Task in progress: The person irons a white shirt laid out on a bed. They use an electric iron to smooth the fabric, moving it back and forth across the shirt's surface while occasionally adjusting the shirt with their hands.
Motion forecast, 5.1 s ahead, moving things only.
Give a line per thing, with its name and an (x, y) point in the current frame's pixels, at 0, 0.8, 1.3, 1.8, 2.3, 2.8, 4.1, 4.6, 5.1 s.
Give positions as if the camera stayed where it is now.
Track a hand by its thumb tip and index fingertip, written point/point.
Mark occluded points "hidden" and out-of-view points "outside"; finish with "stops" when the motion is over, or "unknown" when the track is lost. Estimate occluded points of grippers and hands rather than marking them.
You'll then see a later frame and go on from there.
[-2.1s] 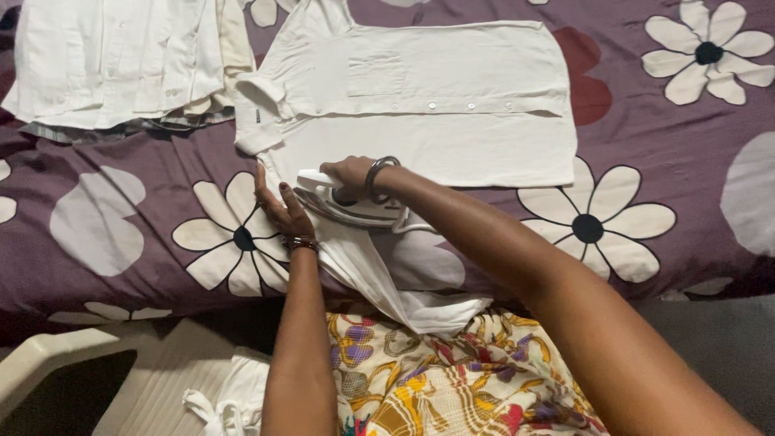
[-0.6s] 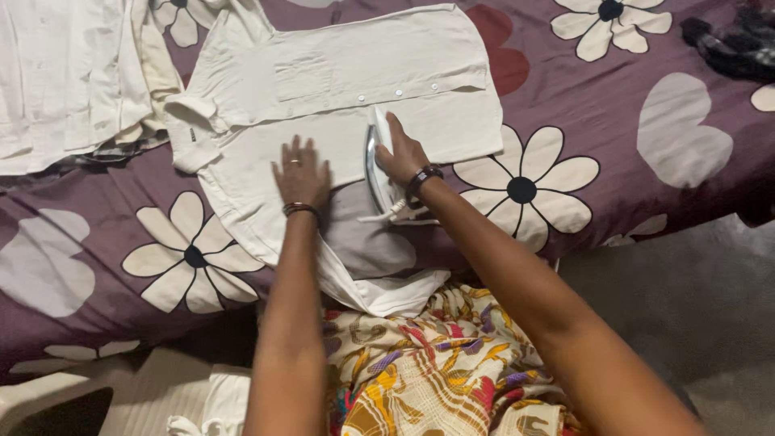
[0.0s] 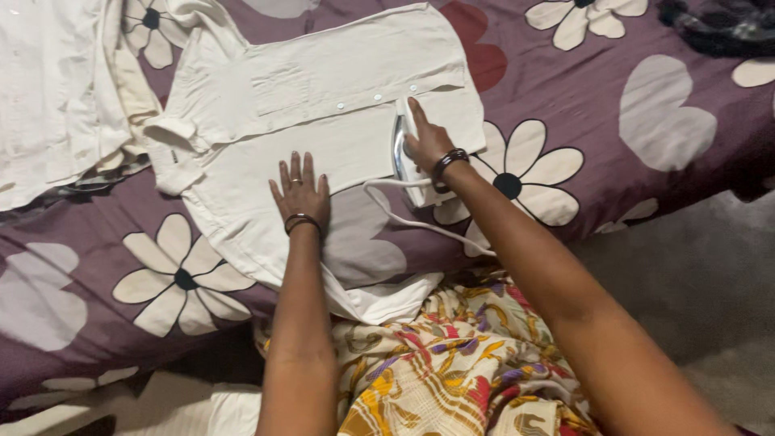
white electric iron: (418, 153) (545, 133) (555, 118) (483, 80) (441, 101) (481, 99) (393, 144) (366, 179) (318, 157)
left hand: (323, 178)/(306, 154) (388, 132)/(392, 120) (454, 110)/(465, 92) (393, 135)/(389, 115) (289, 191)/(263, 170) (281, 196)/(255, 176) (279, 198)/(253, 178) (280, 196)/(255, 177) (268, 201)/(248, 184)
right hand: (407, 139)/(416, 97) (557, 119)/(582, 74) (563, 111)/(594, 66) (487, 66)/(501, 20) (438, 74)/(450, 48) (484, 71)/(489, 64) (381, 123)/(391, 123) (353, 169)/(359, 156) (316, 158)/(312, 142)

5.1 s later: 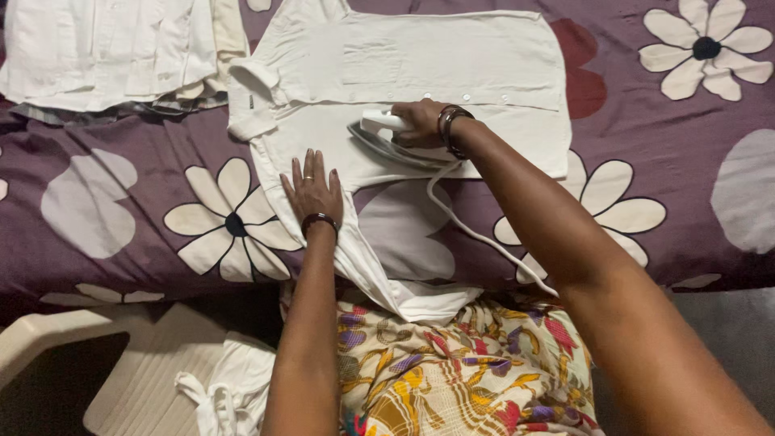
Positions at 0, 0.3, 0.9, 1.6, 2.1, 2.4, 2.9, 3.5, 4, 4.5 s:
white electric iron: (397, 140) (382, 172) (313, 145) (329, 189) (329, 221) (328, 226) (445, 159) (702, 52) (691, 40) (684, 55)
left hand: (334, 171)/(318, 150) (321, 169)/(307, 149) (285, 183)/(264, 166) (242, 151)/(252, 139) (283, 137)/(291, 134) (286, 149)/(294, 148) (329, 154)/(325, 137) (358, 166)/(348, 137) stops
right hand: (397, 141)/(395, 124) (387, 168)/(382, 152) (300, 146)/(308, 127) (314, 194)/(318, 174) (320, 229)/(318, 211) (319, 232)/(312, 209) (452, 146)/(446, 118) (688, 67)/(713, 50) (672, 64)/(701, 57) (638, 85)/(657, 81)

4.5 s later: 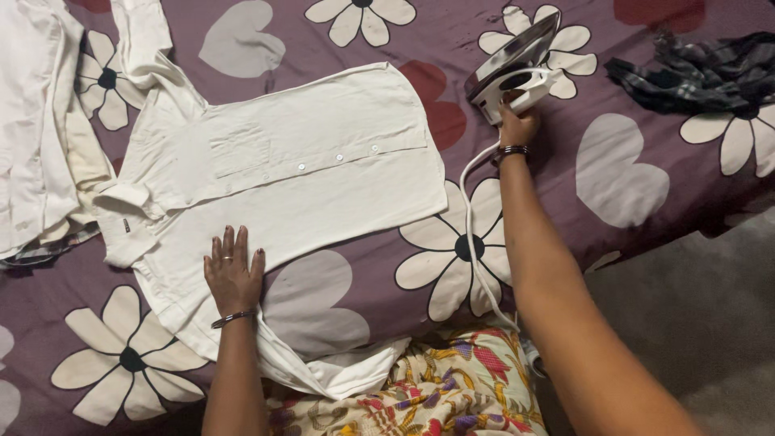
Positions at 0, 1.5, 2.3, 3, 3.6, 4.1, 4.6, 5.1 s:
white electric iron: (515, 73) (506, 86) stops
left hand: (260, 252)/(243, 228) (235, 247)/(234, 231) (198, 254)/(211, 253) (195, 274)/(192, 260) (177, 255)/(170, 250) (174, 248)/(171, 243) (182, 234)/(177, 228) (183, 221)/(178, 212)
right hand: (499, 98)/(513, 90) (331, 312)/(321, 292) (353, 207)/(351, 198) (268, 178)/(268, 173) (423, 146)/(426, 139) (435, 140)/(433, 135) (432, 141)/(439, 122) (438, 148)/(443, 127)

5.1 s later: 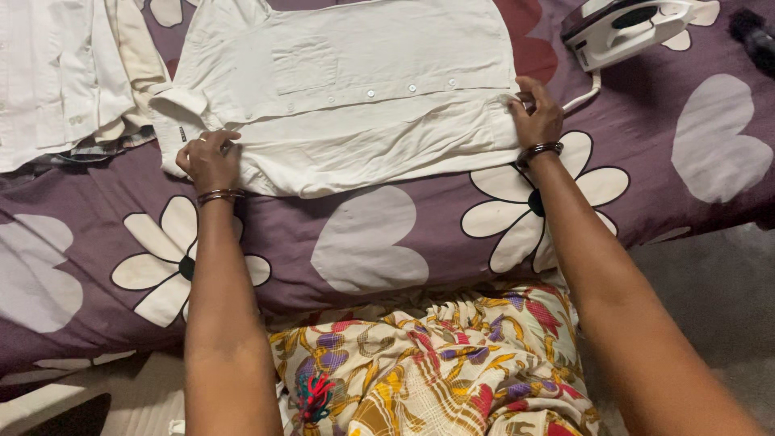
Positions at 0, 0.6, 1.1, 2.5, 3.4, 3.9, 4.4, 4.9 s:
left hand: (241, 149)/(237, 139) (331, 203)/(283, 166) (332, 167)/(295, 146) (329, 186)/(279, 162) (283, 189)/(268, 162) (259, 181)/(231, 153) (341, 179)/(314, 150) (334, 181)/(309, 154)
right hand: (510, 102)/(521, 79) (405, 152)/(411, 114) (435, 137)/(444, 97) (462, 135)/(474, 100) (330, 222)/(308, 191) (314, 225)/(295, 192) (552, 113)/(560, 88) (634, 50)/(668, 32)

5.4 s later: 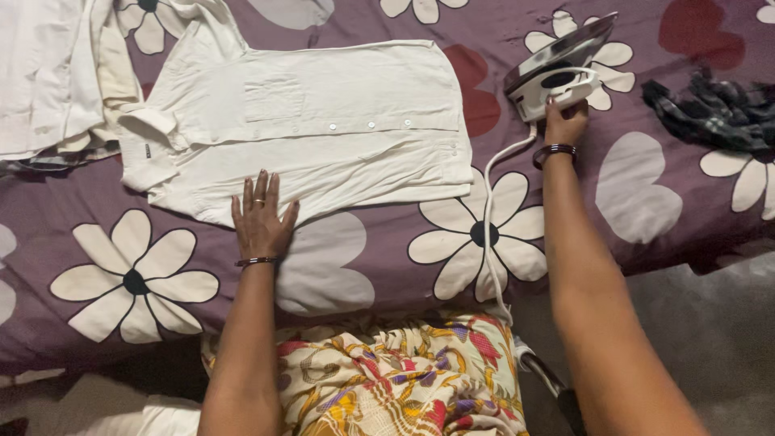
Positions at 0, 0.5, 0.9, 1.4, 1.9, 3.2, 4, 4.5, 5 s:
white electric iron: (557, 75) (550, 70) (557, 129) (435, 176) (421, 178) (412, 191) (398, 200) (393, 202) (409, 195)
right hand: (548, 95)/(572, 84) (546, 88)/(562, 79) (577, 110)/(576, 105) (436, 150)/(437, 137) (425, 148)/(432, 124) (409, 176)/(418, 160) (397, 193)/(397, 172) (391, 189)/(402, 175) (401, 172)/(413, 157)

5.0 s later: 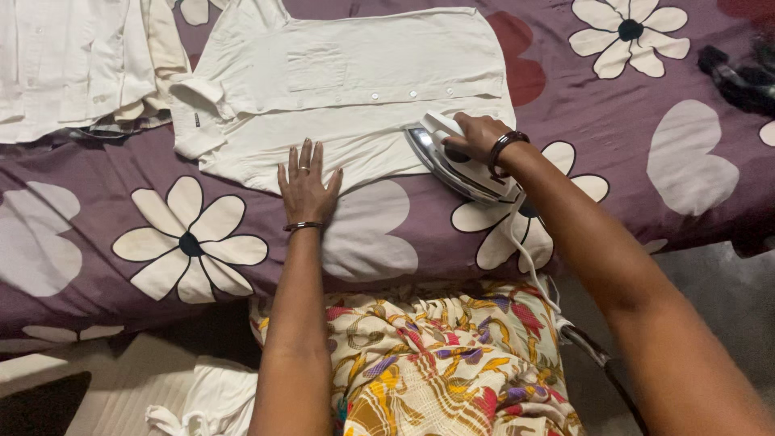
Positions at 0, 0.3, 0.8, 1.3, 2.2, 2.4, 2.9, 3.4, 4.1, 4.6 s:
white electric iron: (460, 159) (473, 160) (487, 160) (457, 148) (502, 141) (506, 143) (445, 147) (428, 157) (407, 142) (361, 142)
left hand: (340, 171)/(318, 142) (340, 172)/(318, 143) (339, 171)/(316, 142) (338, 170)/(317, 140) (338, 170)/(316, 141) (339, 171)/(317, 142) (337, 173)/(315, 143) (313, 172)/(300, 146) stops
right hand: (444, 141)/(456, 127) (459, 140)/(475, 132) (471, 136)/(487, 126) (450, 121)/(461, 116) (508, 110)/(519, 111) (511, 111)/(522, 112) (435, 125)/(442, 106) (409, 139)/(417, 128) (397, 133)/(397, 113) (346, 136)/(346, 115)

